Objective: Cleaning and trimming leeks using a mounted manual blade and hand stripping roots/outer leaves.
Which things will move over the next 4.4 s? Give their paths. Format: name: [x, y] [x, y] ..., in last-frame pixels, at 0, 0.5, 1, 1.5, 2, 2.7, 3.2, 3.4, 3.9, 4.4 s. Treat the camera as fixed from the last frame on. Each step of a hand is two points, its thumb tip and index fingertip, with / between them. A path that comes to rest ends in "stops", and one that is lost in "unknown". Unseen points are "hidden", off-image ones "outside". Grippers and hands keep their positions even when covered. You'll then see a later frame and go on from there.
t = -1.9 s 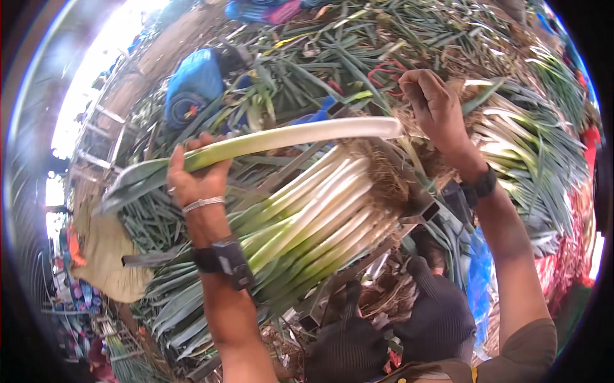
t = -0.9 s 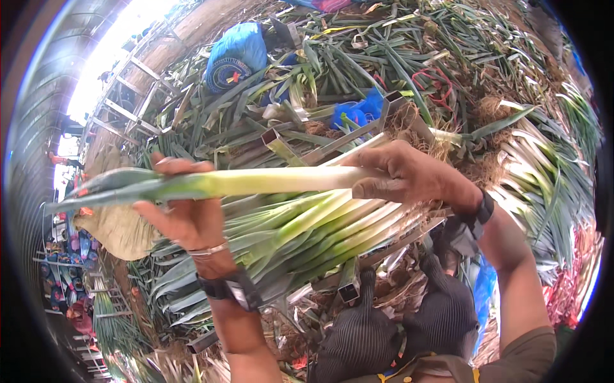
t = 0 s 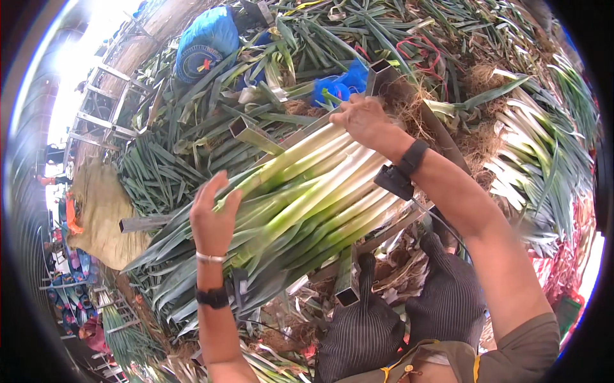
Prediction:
leek: [264, 173] [274, 166] stops
leek: hidden hidden [535, 155] [535, 155] [545, 147] [518, 34] [288, 265] [317, 255] [331, 245] [337, 237]
left hand: [237, 193]/[227, 176] [256, 190]/[250, 162] [238, 188]/[234, 167] [242, 184]/[231, 174] [241, 185]/[232, 176] [241, 186]/[232, 158] [279, 300]/[227, 279] [306, 309]/[283, 267] [301, 283]/[293, 261] [294, 278]/[282, 273]
right hand: [347, 123]/[340, 121] [346, 131]/[337, 117] [457, 83]/[454, 69] [528, 143]/[522, 144] [535, 128]/[533, 124] [464, 63]/[454, 16] [357, 221]/[317, 216] [361, 238]/[341, 228] [388, 219]/[374, 199] [384, 224]/[368, 196]

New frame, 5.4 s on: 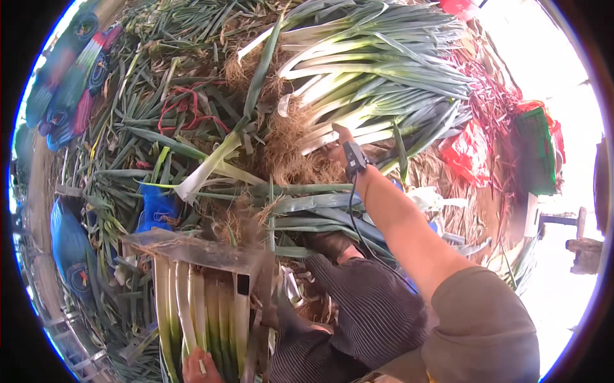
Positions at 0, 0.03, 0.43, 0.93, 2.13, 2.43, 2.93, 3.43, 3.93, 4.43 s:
pair of leeks: [369, 134] [369, 134] [366, 134] [371, 121] [350, 215] [354, 223] [382, 236] outside outside outside
leek: hidden hidden hidden [381, 101] [343, 203] [350, 183] [349, 176] hidden hidden hidden
left hand: [207, 355]/[201, 350] [206, 352]/[200, 347] [202, 340]/[197, 336] [201, 334]/[194, 326] [226, 277]/[226, 261] [265, 244]/[261, 233] [370, 274]/[344, 283] outside outside outside
right hand: [332, 122]/[328, 133] [335, 122]/[331, 132] [334, 113]/[326, 120] [371, 111]/[358, 104] [338, 218]/[337, 231] [345, 224]/[338, 234] [368, 210]/[350, 222] [391, 321]/[339, 319] [502, 298]/[426, 339] [373, 253]/[319, 248]

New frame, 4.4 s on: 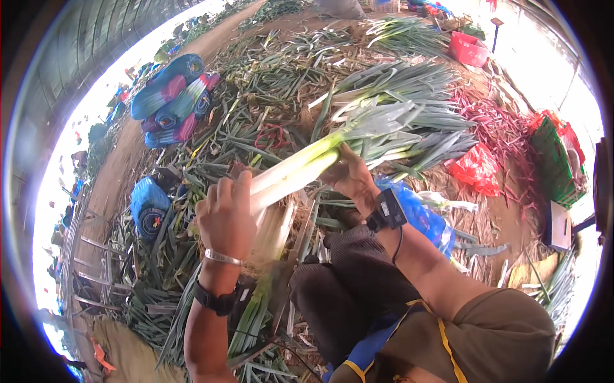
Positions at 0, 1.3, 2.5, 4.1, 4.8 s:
pair of leeks: [321, 153] [311, 147] [280, 134] [266, 256] [267, 258]
left hand: [237, 206]/[245, 174] [205, 212]/[216, 174] [280, 227]/[252, 211] [261, 283]/[241, 268] [262, 279]/[241, 269]
right hand: [341, 142]/[326, 147] [341, 129]/[335, 119] [255, 119]/[248, 126] [281, 222]/[277, 222] [289, 182]/[292, 178]

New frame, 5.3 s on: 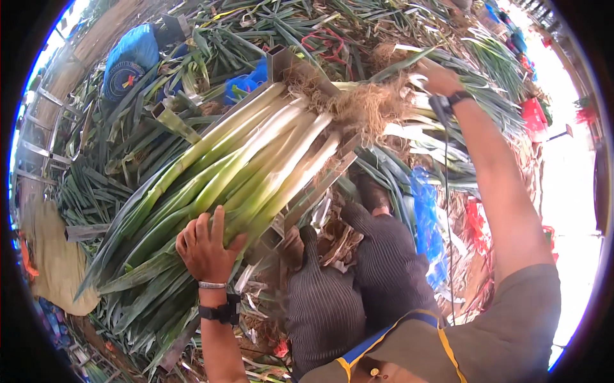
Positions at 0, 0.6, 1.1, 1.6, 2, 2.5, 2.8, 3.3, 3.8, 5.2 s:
leek: [427, 139] [438, 137] [548, 135] [587, 160] [581, 206] [284, 99] [173, 141] [172, 148] [218, 169] hidden
outer leek leaf: hidden hidden hidden hidden hidden [521, 156] [498, 198] hidden hidden hidden
pair of leeks: hidden hidden hidden hidden hidden hidden hidden [457, 164] hidden [435, 160]
left hand: [240, 235]/[217, 210] [243, 226]/[224, 200] [296, 153]/[277, 111] [526, 19]/outside [494, 67]/[448, 30] [136, 1]/[194, 4] [61, 110]/[95, 92] [48, 118]/[83, 95] [137, 56]/[178, 64] [176, 185]/[183, 190]
right hand: [420, 87]/[413, 74] [422, 124]/[412, 120] [469, 127]/[460, 110] [481, 126]/[441, 99] [500, 113]/[475, 96] [533, 150]/[517, 130] [523, 196]/[519, 182] [471, 254]/[475, 245] [412, 203]/[413, 202] [416, 154]/[418, 139]

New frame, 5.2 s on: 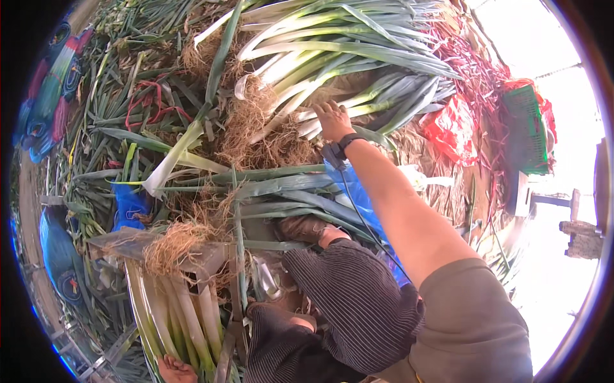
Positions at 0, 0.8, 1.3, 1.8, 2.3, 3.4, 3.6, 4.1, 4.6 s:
pair of leeks: [355, 107] [463, 53] hidden hidden hidden [163, 336] stops
leek: [369, 136] [369, 136] [369, 136] [369, 136] [369, 136] [369, 136] [369, 136] [376, 148] [433, 111]
left hand: [160, 355]/[166, 357] [142, 344]/[150, 344] unknown

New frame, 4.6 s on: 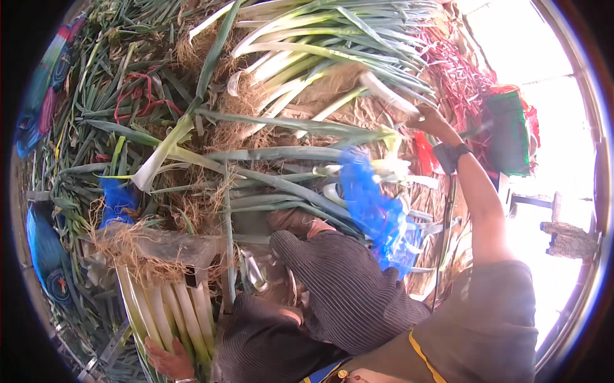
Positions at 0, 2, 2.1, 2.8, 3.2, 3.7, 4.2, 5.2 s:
leek: [417, 113] hidden hidden [140, 373] [134, 358] [134, 356] [132, 350] [140, 339]

